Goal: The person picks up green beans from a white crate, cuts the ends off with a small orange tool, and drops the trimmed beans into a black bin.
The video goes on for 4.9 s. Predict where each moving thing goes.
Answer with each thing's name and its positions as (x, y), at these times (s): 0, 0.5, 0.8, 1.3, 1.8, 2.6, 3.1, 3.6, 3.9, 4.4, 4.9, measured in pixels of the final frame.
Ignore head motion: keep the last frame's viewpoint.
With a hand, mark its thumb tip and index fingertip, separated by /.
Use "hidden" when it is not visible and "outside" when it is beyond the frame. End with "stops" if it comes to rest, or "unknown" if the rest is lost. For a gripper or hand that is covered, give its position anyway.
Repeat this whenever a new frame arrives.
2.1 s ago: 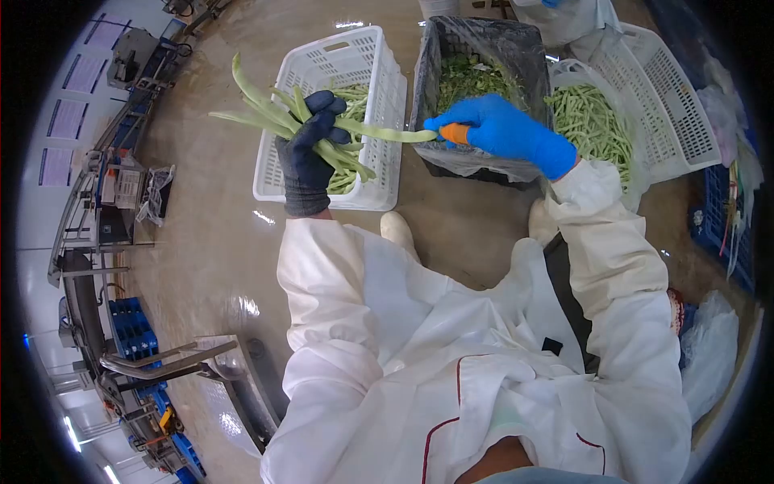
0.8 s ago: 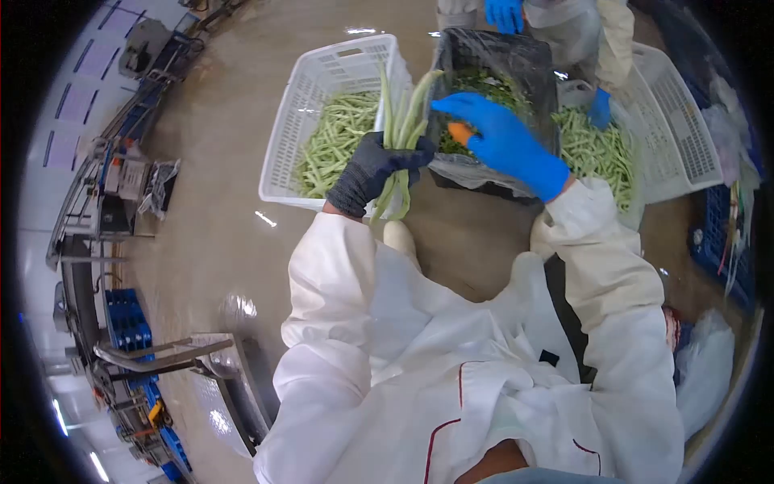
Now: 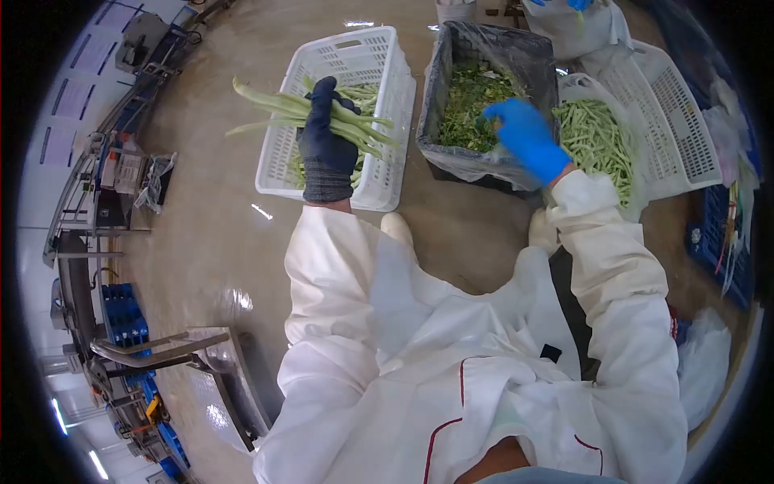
small orange cutting tool: (450, 153) (438, 162) (433, 159) (457, 136) (478, 106) (463, 118) (454, 123) (445, 129) (444, 138) (500, 95) (453, 134)
bunch of green beans: (317, 116) (333, 122) (332, 124) (335, 106) (375, 117) (405, 113) (321, 125) (360, 121) (408, 101) (349, 122) (411, 132)
left hand: (324, 90)/(331, 85) (333, 91)/(339, 87) (330, 93)/(336, 92) (366, 105)/(358, 105) (397, 138)/(384, 136) (433, 123)/(434, 105) (316, 99)/(333, 86) (369, 96)/(385, 84) (419, 115)/(413, 100) (376, 119)/(383, 110) (435, 156)/(435, 151)
right hand: (496, 121)/(489, 106) (432, 163)/(414, 152) (428, 164)/(416, 158) (463, 138)/(465, 139) (478, 102)/(476, 95) (465, 115)/(443, 115) (494, 100)/(480, 86) (442, 134)/(431, 122) (441, 135)/(429, 129) (500, 96)/(492, 73) (453, 133)/(438, 117)

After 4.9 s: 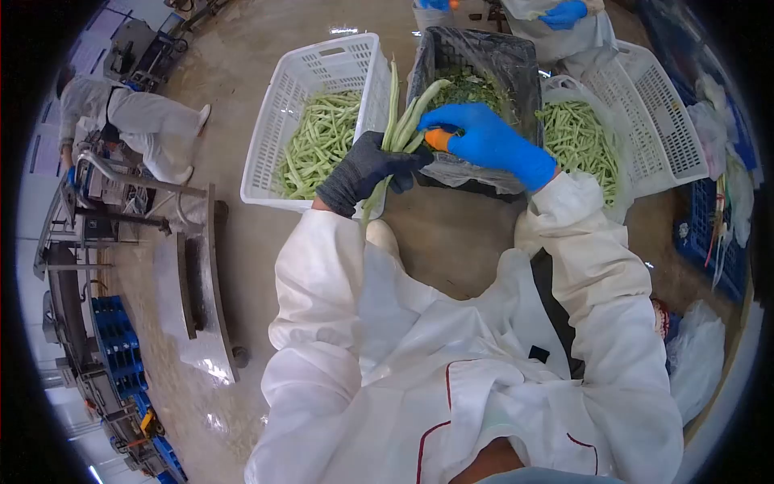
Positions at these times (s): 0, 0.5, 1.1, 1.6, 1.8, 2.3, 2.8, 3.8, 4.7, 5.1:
small orange cutting tool: (438, 139) (434, 136) (507, 108) (431, 159) (430, 171) (477, 90) (504, 93) (457, 110) (443, 130) (421, 148)
bunch of green beans: (397, 138) (405, 123) (286, 142) (304, 134) (310, 136) (382, 143) (270, 133) (383, 142) (313, 126) (328, 121)
left hand: (421, 162)/(421, 156) (423, 143)/(413, 129) (269, 122)/(276, 104) (297, 107)/(301, 95) (306, 109)/(313, 101) (408, 152)/(409, 145) (293, 131)/(288, 129) (404, 168)/(408, 156) (321, 106)/(327, 92) (354, 105)/(355, 92)
right hand: (438, 138)/(423, 123) (434, 130)/(436, 120) (505, 106)/(500, 93) (430, 162)/(416, 159) (424, 172)/(412, 166) (474, 86)/(467, 73) (515, 96)/(510, 74) (459, 109)/(440, 96) (442, 131)/(426, 117) (419, 152)/(405, 150)

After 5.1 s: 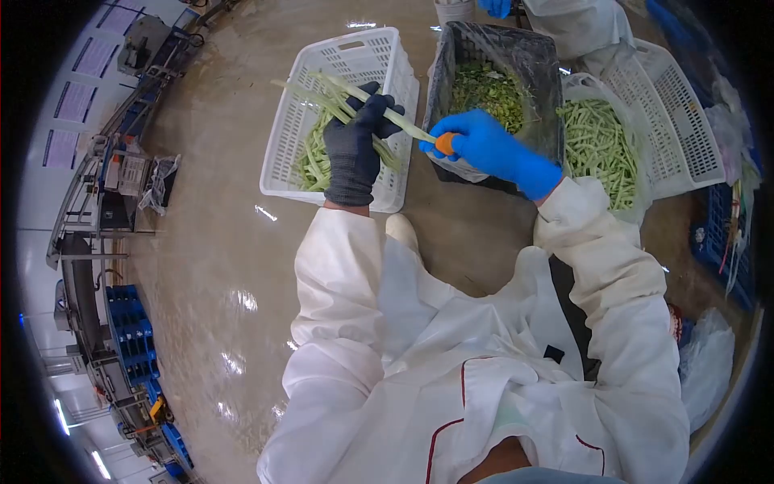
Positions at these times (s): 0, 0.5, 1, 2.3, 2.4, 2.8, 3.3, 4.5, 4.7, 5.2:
small orange cutting tool: (445, 143) (530, 67) (480, 108) (449, 136) (446, 142) (479, 122) (512, 103) (453, 124) (472, 98) (459, 126)
bunch of green beans: (352, 114) (393, 127) (380, 134) (351, 121) (352, 120) (406, 128) (327, 110) (400, 113) (410, 96) (412, 113)
left hand: (378, 99)/(379, 85) (409, 149)/(412, 132) (411, 135)/(416, 129) (321, 90)/(339, 65) (328, 91)/(347, 65) (424, 118)/(429, 114) (337, 122)/(308, 109) (402, 100)/(423, 93) (420, 112)/(423, 111) (416, 105)/(426, 99)
right hand: (443, 146)/(429, 144) (526, 68)/(519, 50) (477, 107)/(462, 80) (452, 138)/(432, 123) (449, 144)/(432, 131) (445, 192)/(444, 186) (516, 89)/(512, 67) (448, 124)/(438, 119) (465, 91)/(455, 65) (452, 126)/(442, 120)

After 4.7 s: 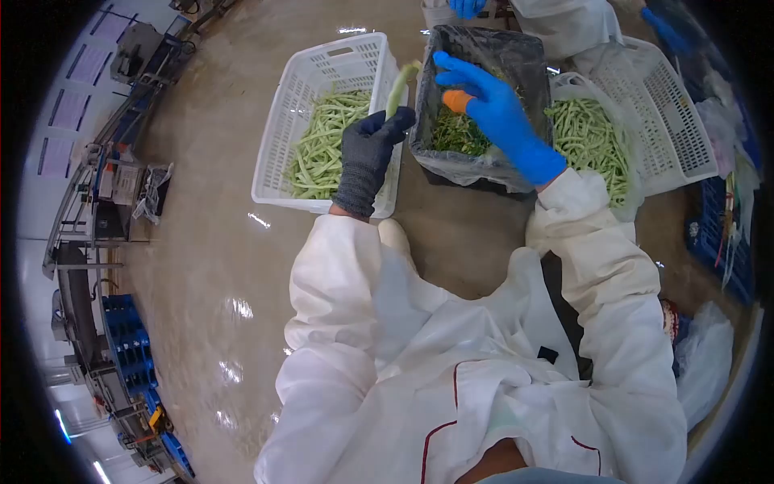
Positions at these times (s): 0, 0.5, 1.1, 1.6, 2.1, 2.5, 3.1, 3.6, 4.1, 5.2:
small orange cutting tool: (456, 100) (444, 129) (425, 155) (430, 148) (429, 141) (426, 167) (542, 66) (561, 124) (569, 161) (614, 161)
bunch of green beans: (394, 100) (396, 118) (334, 111) (335, 112) (338, 110) (378, 144) hidden hidden hidden hidden
left hand: (404, 116)/(408, 115) (400, 109)/(410, 103) (299, 98)/(327, 74) (299, 102)/(324, 77) (303, 103)/(327, 77) (375, 115)/(394, 129) (316, 138)/(280, 146) (387, 151)/(370, 142) (419, 167)/(399, 157) (429, 176)/(410, 166)
right hand: (448, 94)/(438, 68) (437, 130)/(427, 124) (416, 154)/(401, 156) (415, 154)/(401, 152) (418, 146)/(406, 144) (422, 163)/(407, 152) (540, 62)/(539, 45) (596, 188)/(608, 179) (569, 157)/(594, 156) (612, 155)/(615, 157)

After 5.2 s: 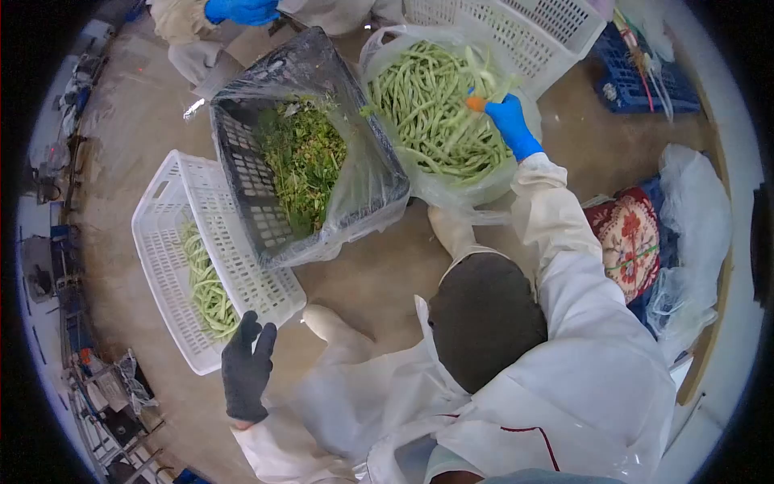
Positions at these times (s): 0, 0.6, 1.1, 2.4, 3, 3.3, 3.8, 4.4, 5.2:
small orange cutting tool: (476, 104) (451, 30) (202, 206) (211, 305) (215, 304) (230, 288) (252, 270) (216, 335) (272, 201)
bunch of green beans: (484, 88) (426, 115) (217, 237) (189, 344) (181, 322) (181, 311) (171, 364) (173, 369) (150, 369)
left hand: (271, 329)/(254, 318) (247, 310)/(231, 276) (209, 341)/(218, 303) (209, 349)/(191, 317) (205, 319)/(192, 316) (207, 316)/(187, 312) (149, 357)/(144, 328) (153, 366)/(149, 327) (164, 349)/(157, 349)
right hand: (471, 101)/(476, 97) (426, 25)/(369, 31) (173, 241)/(179, 195) (204, 325)/(204, 298) (212, 307)/(193, 294) (229, 294)/(216, 279) (255, 273)/(236, 264) (215, 342)/(202, 337) (259, 183)/(253, 160)

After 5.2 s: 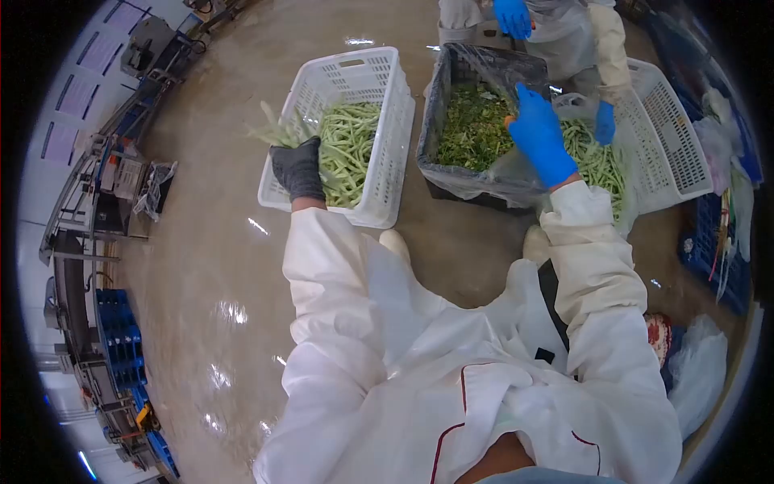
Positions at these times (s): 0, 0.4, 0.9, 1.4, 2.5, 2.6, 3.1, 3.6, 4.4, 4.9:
small orange cutting tool: (509, 122) (501, 109) (467, 123) (463, 141) (442, 153) (441, 156) (440, 178) (520, 107) (455, 133) (453, 141)
bunch of green beans: (283, 137) (382, 137) (416, 154) (432, 132) (328, 136) (331, 137) (390, 143) (281, 133) (404, 136) (413, 130)
left hand: (319, 135)/(307, 131) (408, 143)/(405, 132) (438, 168)/(433, 156) (431, 161)/(418, 125) (324, 114)/(327, 111) (326, 114)/(331, 111) (413, 146)/(413, 133) (307, 140)/(283, 142) (424, 148)/(427, 141) (441, 131)/(440, 113)
right hand: (514, 108)/(518, 96) (507, 101)/(504, 77) (463, 123)/(452, 115) (464, 138)/(457, 127) (437, 153)/(424, 144) (437, 158)/(426, 151) (446, 174)/(435, 167) (516, 97)/(519, 84) (459, 129)/(448, 119) (456, 138)/(438, 125)

